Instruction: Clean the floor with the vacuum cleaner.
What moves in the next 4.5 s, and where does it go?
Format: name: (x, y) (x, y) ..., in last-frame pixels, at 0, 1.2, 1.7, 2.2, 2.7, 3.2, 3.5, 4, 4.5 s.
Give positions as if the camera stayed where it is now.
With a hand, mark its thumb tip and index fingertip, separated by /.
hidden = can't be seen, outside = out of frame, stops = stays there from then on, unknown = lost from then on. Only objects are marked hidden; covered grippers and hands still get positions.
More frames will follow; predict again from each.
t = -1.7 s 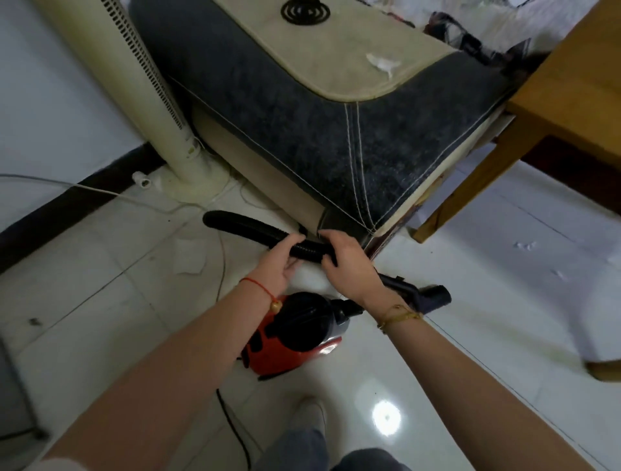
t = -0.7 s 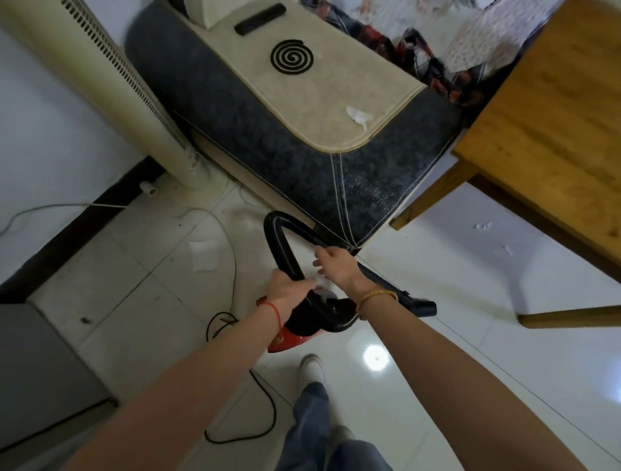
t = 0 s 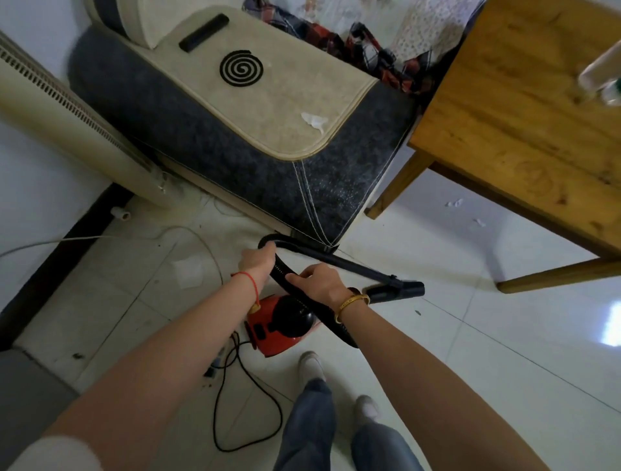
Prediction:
vacuum cleaner with black hose and wand: (283, 274) (428, 294) (432, 282) (424, 282) (424, 282) (419, 281) (419, 279) (423, 287) (414, 297)
left hand: (272, 246)/(260, 258) (405, 309)/(396, 307) (426, 319)/(403, 308) (380, 301)/(369, 287) (388, 322)/(387, 311) (395, 333)/(384, 319) (391, 320)/(385, 308) (404, 342)/(400, 341) (402, 358)/(388, 329)
right hand: (288, 272)/(300, 285) (390, 293)/(387, 300) (393, 293)/(394, 294) (394, 290)/(392, 279) (392, 301)/(381, 287) (399, 312)/(382, 301) (409, 317)/(391, 288) (405, 326)/(395, 309) (410, 333)/(395, 322)

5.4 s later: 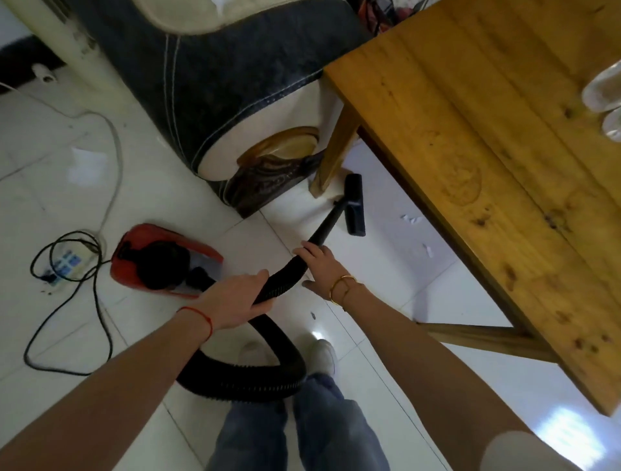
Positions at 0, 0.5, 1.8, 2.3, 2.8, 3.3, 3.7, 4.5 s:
vacuum cleaner with black hose and wand: (315, 240) (313, 239) (375, 217) (352, 210) (348, 205) (377, 199) (367, 198) (358, 210)
left hand: (276, 297)/(264, 286) (255, 290)/(256, 273) (335, 240)/(330, 236) (309, 232)/(305, 228) (306, 226)/(302, 220) (338, 219)/(335, 212) (327, 219)/(326, 213) (314, 229)/(312, 221)
right hand: (305, 285)/(297, 251) (296, 270)/(284, 255) (348, 229)/(349, 221) (323, 221)/(324, 211) (323, 218)/(320, 204) (353, 210)/(352, 201) (344, 211)/(341, 201) (333, 220)/(332, 208)

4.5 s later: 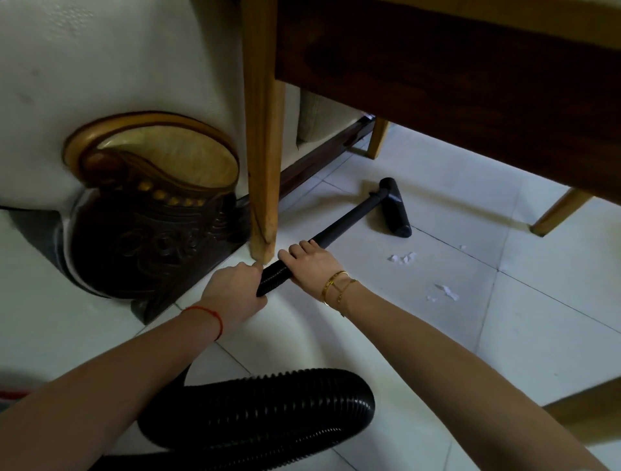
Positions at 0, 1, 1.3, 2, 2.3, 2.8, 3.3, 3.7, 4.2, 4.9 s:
vacuum cleaner with black hose and wand: (326, 237) (404, 246) (370, 244) (394, 243) (426, 246) (410, 244) (335, 221) (287, 222) (232, 207) (33, 329)
left hand: (263, 287)/(256, 275) (338, 283)/(336, 269) (305, 286)/(300, 271) (327, 276)/(326, 263) (358, 277)/(360, 263) (341, 274)/(343, 260) (267, 269)/(256, 252) (178, 317)/(168, 291) outside unknown
right hand: (292, 270)/(285, 251) (364, 277)/(360, 260) (326, 276)/(323, 257) (355, 277)/(354, 260) (386, 274)/(387, 260) (370, 272)/(370, 257) (298, 259)/(287, 241) (245, 300)/(226, 274) (177, 361)/(129, 295) outside

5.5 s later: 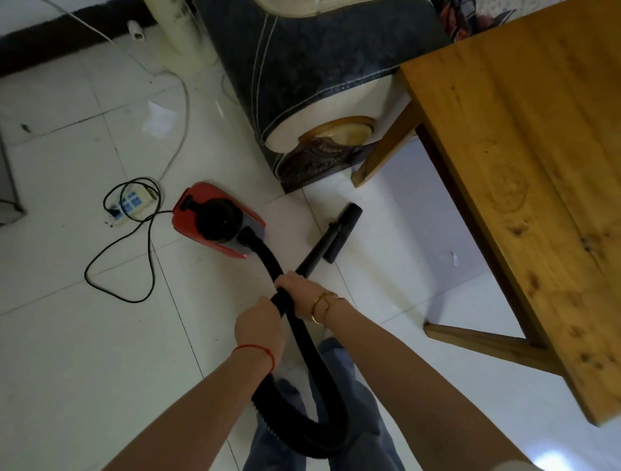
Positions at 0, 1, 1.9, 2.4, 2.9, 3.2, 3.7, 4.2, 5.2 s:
vacuum cleaner with black hose and wand: (306, 267) (298, 259) (325, 220) (321, 253) (304, 309) (316, 307) (376, 263) (377, 246) (262, 344)
left hand: (270, 314)/(266, 306) (286, 297)/(269, 289) (304, 251)/(296, 237) (297, 288)/(291, 274) (266, 343)/(264, 319) (275, 339)/(266, 327) (348, 288)/(337, 278) (352, 270)/(341, 260) (233, 393)/(221, 383)
right hand: (296, 302)/(277, 287) (283, 271)/(294, 262) (311, 235)/(320, 229) (300, 268)/(313, 261) (274, 318)/(287, 315) (291, 312)/(307, 311) (353, 269)/(366, 266) (354, 253)/(367, 251) (240, 354)/(260, 341)

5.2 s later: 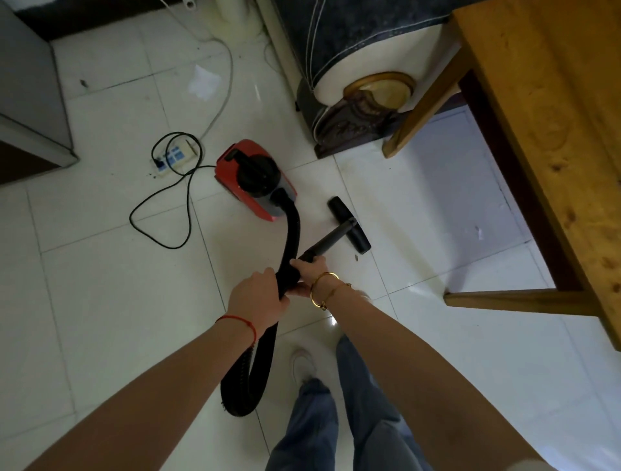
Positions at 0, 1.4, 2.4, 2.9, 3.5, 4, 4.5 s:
vacuum cleaner with black hose and wand: (309, 255) (381, 161) (338, 289) (325, 352) (367, 304) (380, 244) (365, 282)
left hand: (284, 289)/(273, 281) (368, 186)/(356, 179) (338, 311)/(323, 316) (316, 373)/(307, 359) (371, 323)/(355, 313) (389, 260)/(373, 257) (362, 300)/(352, 288)
right hand: (287, 265)/(304, 260) (362, 179)/(367, 178) (339, 276)/(337, 279) (322, 332)/(328, 334) (360, 286)/(363, 286) (395, 244)/(369, 227) (368, 283)/(358, 270)

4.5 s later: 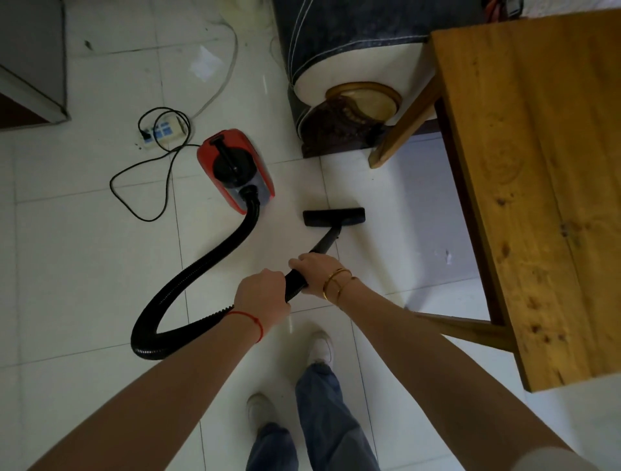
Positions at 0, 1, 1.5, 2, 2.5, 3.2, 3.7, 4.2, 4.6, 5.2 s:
vacuum cleaner with black hose and wand: (296, 281) (266, 325) (301, 234) (279, 232) (273, 253) (313, 209) (293, 279) (249, 384) (273, 398) (373, 327)
left hand: (284, 297)/(278, 284) (255, 343)/(249, 327) (297, 245)/(288, 237) (273, 241)/(263, 232) (263, 264)/(254, 256) (307, 218)/(298, 209) (279, 289)/(275, 275) (226, 395)/(232, 375) (252, 403)/(258, 386) (354, 326)/(360, 316)
right hand: (302, 283)/(296, 269) (275, 324)/(270, 310) (307, 237)/(300, 228) (282, 238)/(277, 225) (275, 257)/(271, 243) (320, 212)/(314, 202) (301, 283)/(298, 273) (252, 389)/(260, 368) (272, 399)/(280, 384) (362, 331)/(370, 319)

